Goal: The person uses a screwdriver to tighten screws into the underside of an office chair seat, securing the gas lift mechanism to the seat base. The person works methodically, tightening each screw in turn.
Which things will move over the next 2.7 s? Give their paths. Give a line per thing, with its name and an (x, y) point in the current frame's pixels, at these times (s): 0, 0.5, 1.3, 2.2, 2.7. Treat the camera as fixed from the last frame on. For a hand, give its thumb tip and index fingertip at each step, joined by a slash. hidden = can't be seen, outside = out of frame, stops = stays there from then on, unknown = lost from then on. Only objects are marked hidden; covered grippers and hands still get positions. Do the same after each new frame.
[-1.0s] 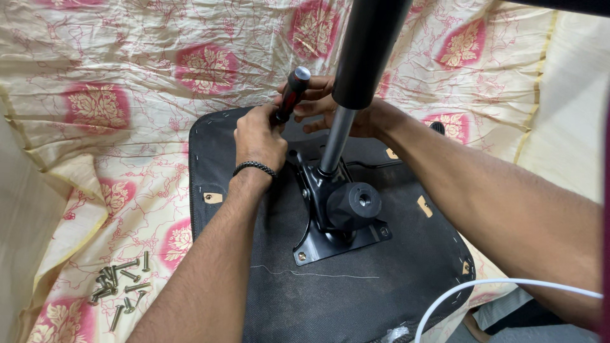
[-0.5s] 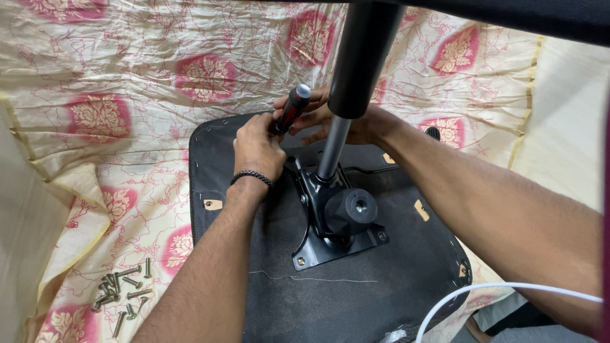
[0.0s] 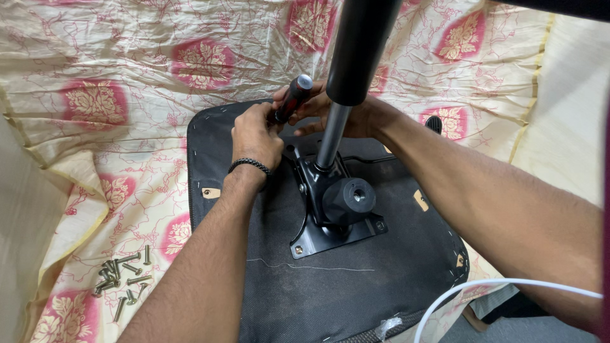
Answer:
red and black screwdriver: (292, 99) (290, 88) (283, 77) (277, 83) (280, 86)
left hand: (273, 127)/(277, 110) (269, 123)/(277, 96) (273, 116)/(274, 105) (273, 122)/(273, 114) (272, 120)/(273, 110)
right hand: (305, 109)/(280, 98) (286, 108)/(275, 96) (272, 104)/(271, 91) (279, 103)/(266, 85) (280, 109)/(266, 89)

